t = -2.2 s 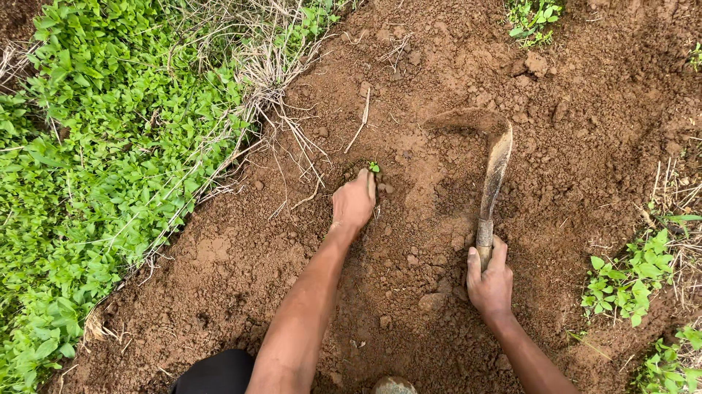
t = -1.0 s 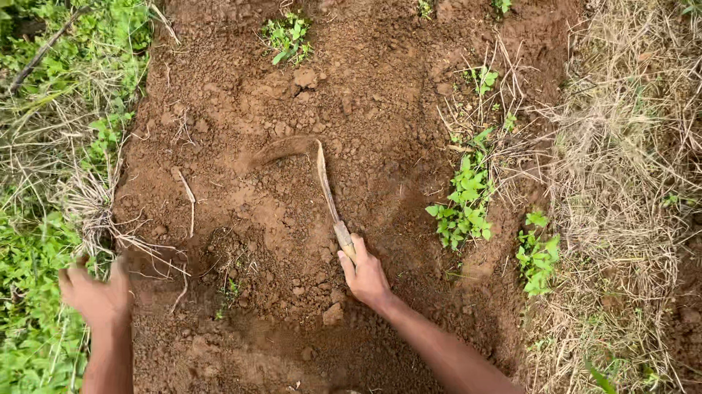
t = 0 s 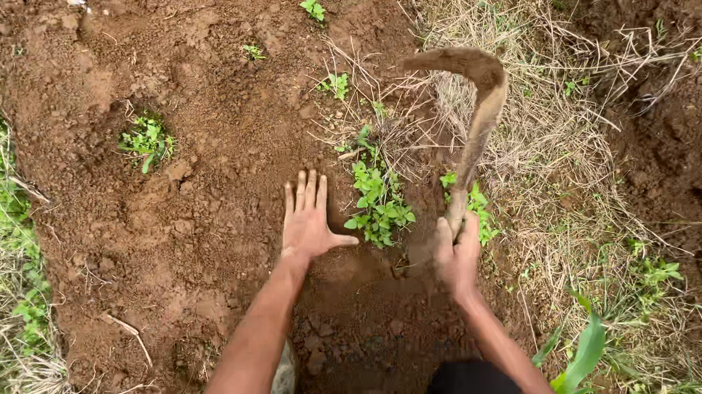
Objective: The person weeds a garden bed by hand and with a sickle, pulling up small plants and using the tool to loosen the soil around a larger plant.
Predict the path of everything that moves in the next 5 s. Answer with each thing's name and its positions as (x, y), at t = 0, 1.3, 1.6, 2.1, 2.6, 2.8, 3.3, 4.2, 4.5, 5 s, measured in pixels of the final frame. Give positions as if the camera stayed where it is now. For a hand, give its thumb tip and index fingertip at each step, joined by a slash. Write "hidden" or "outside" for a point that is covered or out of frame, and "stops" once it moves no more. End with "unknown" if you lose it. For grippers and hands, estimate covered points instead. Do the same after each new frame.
curved sickle with wooden handle: (477, 140) (553, 219) (555, 217) (579, 197) (557, 146) (553, 150) (511, 137) (512, 137) (507, 140) (504, 139)
large broad-leaved weed clump: (378, 202) (391, 200) (336, 127) hidden hidden hidden hidden hidden hidden hidden
tangle of dry grass stalks: (389, 126) (389, 126) (389, 126) (389, 126) (389, 126) (401, 120) (461, 178) (390, 112) (393, 115) (454, 121)
left hand: (360, 240)/(324, 177) (372, 191)/(372, 193) (352, 135)/(324, 131) (330, 122)/(331, 130) (402, 171)/(393, 113) (397, 148)/(407, 131) (473, 190)/(458, 181) (395, 134)/(384, 119) (379, 127)/(363, 125) (448, 139)/(449, 134)
right hand: (439, 225)/(443, 219) (525, 280)/(527, 284) (527, 275)/(531, 279) (546, 257)/(552, 260) (531, 224)/(544, 224) (523, 237)/(536, 230) (497, 207)/(500, 201) (501, 208)/(503, 203) (496, 210)/(500, 203) (494, 204)/(497, 197)

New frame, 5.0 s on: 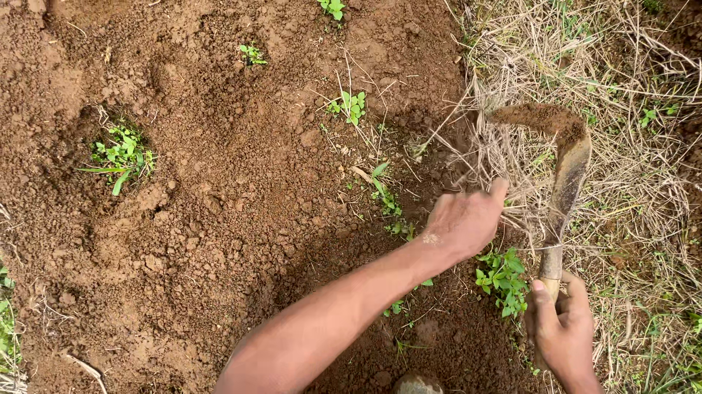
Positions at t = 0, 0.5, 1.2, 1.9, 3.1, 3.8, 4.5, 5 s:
curved sickle with wooden handle: (563, 204) (571, 200) (545, 186) (521, 173) (479, 172) (559, 200) (558, 184) (542, 168)
tangle of dry grass stalks: (499, 175) (369, 104) (569, 128) hidden hidden hidden hidden hidden
small leafy green weed: (350, 105) (352, 110) (585, 152) hidden hidden hidden hidden hidden
left hand: (489, 201)/(491, 193) (377, 132)/(327, 64) (576, 174)/(566, 159) (364, 196)/(362, 164) (370, 185)/(373, 177) (347, 108)/(329, 107) (423, 134)/(416, 151) (338, 165)/(347, 175)
right hand: (538, 288)/(542, 276) (540, 282)/(546, 272) (671, 272)/(634, 299) (528, 254)/(538, 232) (502, 242)/(507, 225) (552, 290)/(565, 271) (543, 274)/(554, 254) (524, 262)/(538, 240)

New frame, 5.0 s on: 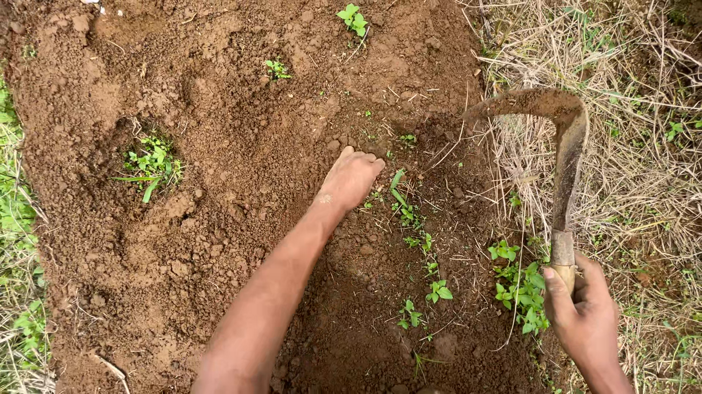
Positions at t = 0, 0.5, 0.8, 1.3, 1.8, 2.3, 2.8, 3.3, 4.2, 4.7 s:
curved sickle with wooden handle: (566, 184) (393, 104) (357, 169) (390, 107) (396, 209) (557, 170) (565, 189) (560, 193) (531, 203) (532, 203)
left hand: (359, 176)/(367, 187) (248, 186)/(228, 169) (243, 191)/(222, 176) (245, 193)/(225, 180) (284, 177)/(269, 150) (367, 229)/(367, 211) (394, 206)/(385, 194) (391, 205)/(391, 185) (382, 229)/(379, 200) (437, 262)/(419, 224)
right hand: (547, 278)/(561, 256) (409, 187)/(412, 168) (375, 235)/(383, 221) (394, 186)/(400, 177) (405, 288)/(411, 271) (517, 281)/(527, 265) (529, 287)/(535, 273) (528, 288)/(533, 273) (514, 282)/(517, 271) (515, 289)/(518, 274)

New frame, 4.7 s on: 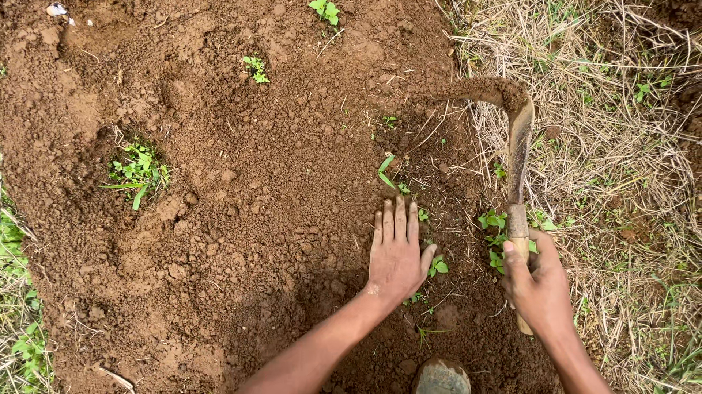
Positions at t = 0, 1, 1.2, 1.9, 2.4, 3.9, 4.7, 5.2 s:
curved sickle with wooden handle: (518, 166) (499, 155) (494, 156) (325, 154) (432, 195) (441, 143) (312, 177) (290, 146)
left hand: (433, 236)/(413, 201) (457, 212)/(424, 168) (453, 197)/(416, 159) (196, 181)/(194, 170) (327, 174)/(315, 149) (349, 220)/(345, 228) outside/(2, 221) (67, 220)/(81, 197)
right hand: (510, 250)/(512, 236) (494, 241)/(497, 227) (491, 240)/(495, 226) (355, 220)/(356, 210) (455, 290)/(462, 263) (459, 235)/(472, 214) (358, 244)/(374, 221) (336, 215)/(343, 185)

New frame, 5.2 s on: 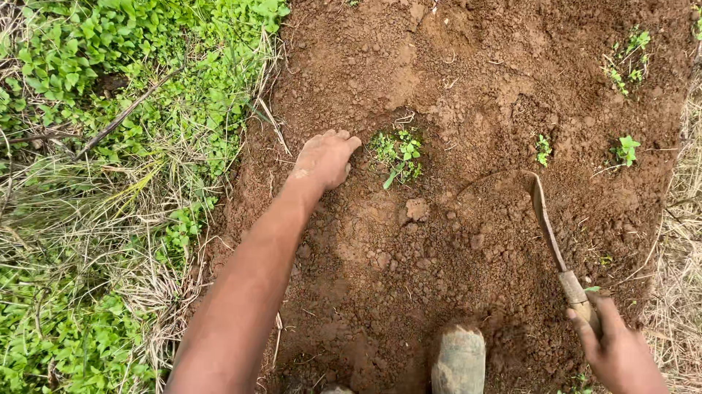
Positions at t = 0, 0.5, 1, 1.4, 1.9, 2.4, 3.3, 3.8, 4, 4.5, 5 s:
curved sickle with wooden handle: (548, 235) (527, 238) (522, 243) (522, 244) (522, 246) (530, 260) (528, 260) stops
round tuft of small-leaved weeds: (397, 153) (405, 151) (405, 156) (405, 153) (405, 153) (402, 154) (403, 149) (423, 175) hidden hidden hidden
left hand: (337, 164)/(356, 151) (386, 149)/(387, 160) (398, 159)/(406, 140) (391, 150)/(396, 155) (392, 155)/(390, 147) (367, 179)/(372, 174) (411, 168)/(411, 152) (402, 191)/(419, 192) (372, 201)/(385, 199) (382, 154)/(388, 147) (382, 154)/(380, 158)
right hand: (571, 322)/(584, 300) (546, 309)/(554, 296) (537, 312)/(544, 301) (534, 312)/(540, 302) (534, 318)/(540, 308) (542, 327)/(549, 318) (537, 331)/(543, 318) (530, 329)/(534, 318) (530, 330)/(535, 321) stops

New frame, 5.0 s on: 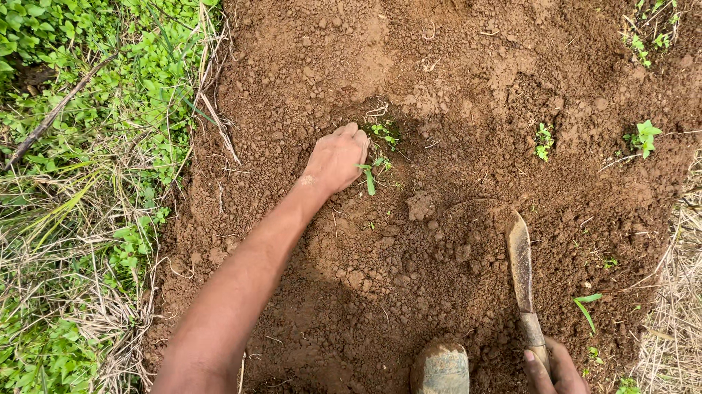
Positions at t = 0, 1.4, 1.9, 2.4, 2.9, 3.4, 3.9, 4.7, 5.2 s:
curved sickle with wooden handle: (522, 274) (522, 278) (572, 178) (537, 159) (568, 162) (503, 192) (541, 102) (581, 222) (470, 273)
left hand: (356, 154)/(354, 158) (369, 177)/(372, 169) (310, 159)/(316, 132) (278, 201)/(267, 169) (286, 198)/(268, 169) (298, 187)/(278, 158) (434, 167)/(437, 144) (500, 206)/(489, 185) (412, 251)/(415, 226)
right hand: (523, 355)/(529, 340) (525, 361)/(534, 344) (553, 255)/(555, 245) (525, 221)/(524, 217) (545, 238)/(551, 226) (502, 263)/(506, 258) (530, 181)/(526, 181) (560, 293)/(561, 287) (467, 353)/(477, 340)

